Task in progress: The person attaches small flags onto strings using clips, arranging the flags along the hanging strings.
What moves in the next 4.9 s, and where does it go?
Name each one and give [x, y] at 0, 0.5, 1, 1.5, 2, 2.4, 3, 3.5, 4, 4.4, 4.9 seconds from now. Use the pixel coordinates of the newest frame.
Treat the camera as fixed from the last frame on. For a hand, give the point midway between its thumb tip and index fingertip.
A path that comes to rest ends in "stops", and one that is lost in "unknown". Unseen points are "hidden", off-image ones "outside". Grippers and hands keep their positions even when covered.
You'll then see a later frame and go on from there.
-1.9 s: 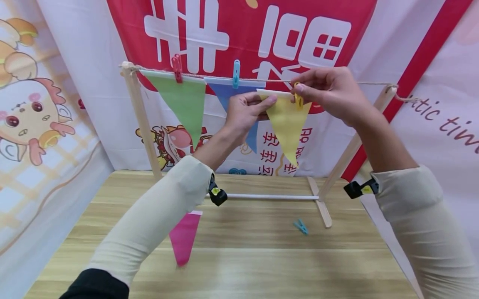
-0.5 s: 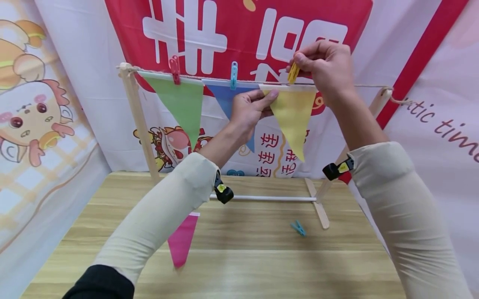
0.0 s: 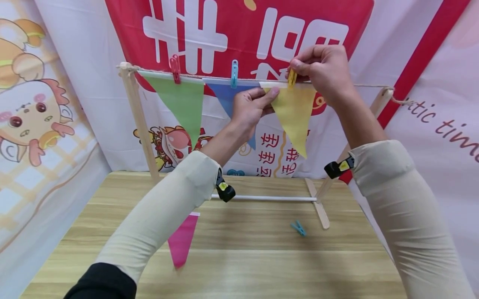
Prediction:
left hand: [274, 89] [275, 88] [273, 89] [268, 93] [263, 99] [256, 104] [250, 110] [242, 117] [236, 124] [234, 129] [228, 138]
right hand: [285, 61] [284, 64] [285, 65] [286, 69] [298, 59] [307, 56] [306, 72] [302, 91] [298, 112] [300, 121] [302, 134]

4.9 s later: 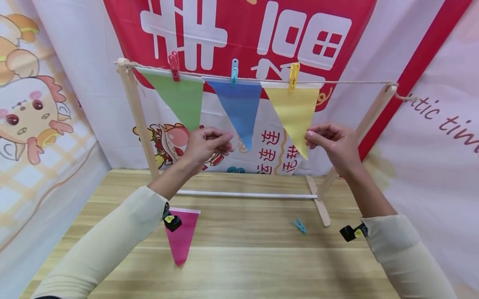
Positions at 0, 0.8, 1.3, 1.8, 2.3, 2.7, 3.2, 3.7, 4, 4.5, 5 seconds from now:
left hand: [228, 136] [216, 151] [212, 155] [205, 160] [202, 167] [198, 170] [195, 178] [192, 183] [191, 186] [190, 194] [183, 202]
right hand: [304, 132] [301, 151] [298, 158] [297, 164] [295, 173] [294, 183] [291, 193] [290, 200] [293, 204] [292, 212] [290, 218]

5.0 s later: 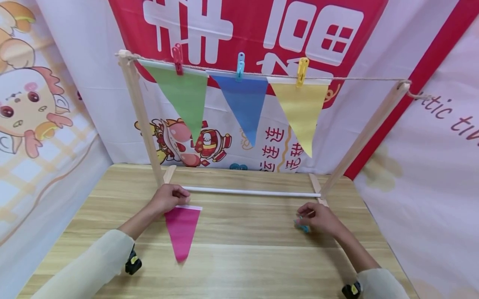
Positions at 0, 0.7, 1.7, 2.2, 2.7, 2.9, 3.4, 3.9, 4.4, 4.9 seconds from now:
pink triangular flag: [182, 227] [182, 227] [181, 229] [182, 228] [184, 229] [196, 225] [215, 204] [234, 190] [243, 183] [251, 177]
teal clothespin: [303, 225] [303, 225] [303, 224] [302, 224] [301, 219] [301, 215] [308, 199] [316, 182] [321, 165] [325, 156]
left hand: [185, 198] [178, 205] [179, 208] [180, 208] [182, 207] [189, 204] [205, 185] [220, 172] [230, 166] [238, 159]
right hand: [293, 217] [291, 220] [290, 220] [290, 220] [290, 219] [292, 212] [297, 195] [304, 177] [309, 163] [312, 153]

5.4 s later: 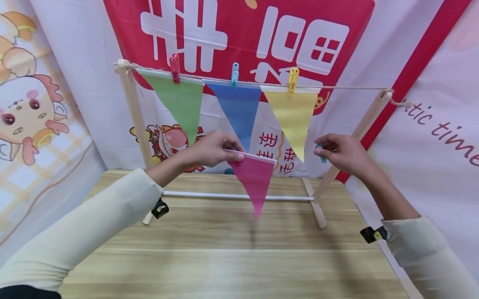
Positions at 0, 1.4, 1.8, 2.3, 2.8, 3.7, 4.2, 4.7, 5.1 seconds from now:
pink triangular flag: [254, 177] [287, 162] [295, 157] [298, 150] [300, 148] [323, 128] [332, 121] [341, 120] [347, 115]
teal clothespin: [320, 152] [332, 131] [335, 125] [339, 116] [341, 108] [349, 92] [355, 82] [358, 76] [359, 78]
left hand: [241, 158] [271, 140] [279, 135] [284, 129] [289, 125] [308, 105] [314, 99] [324, 98] [328, 94]
right hand: [309, 149] [319, 126] [322, 119] [327, 107] [329, 98] [339, 79] [349, 66] [355, 60] [356, 60]

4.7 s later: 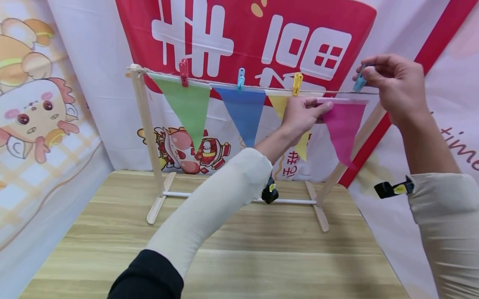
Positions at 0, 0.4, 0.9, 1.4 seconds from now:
pink triangular flag: [344, 124] [350, 119] stops

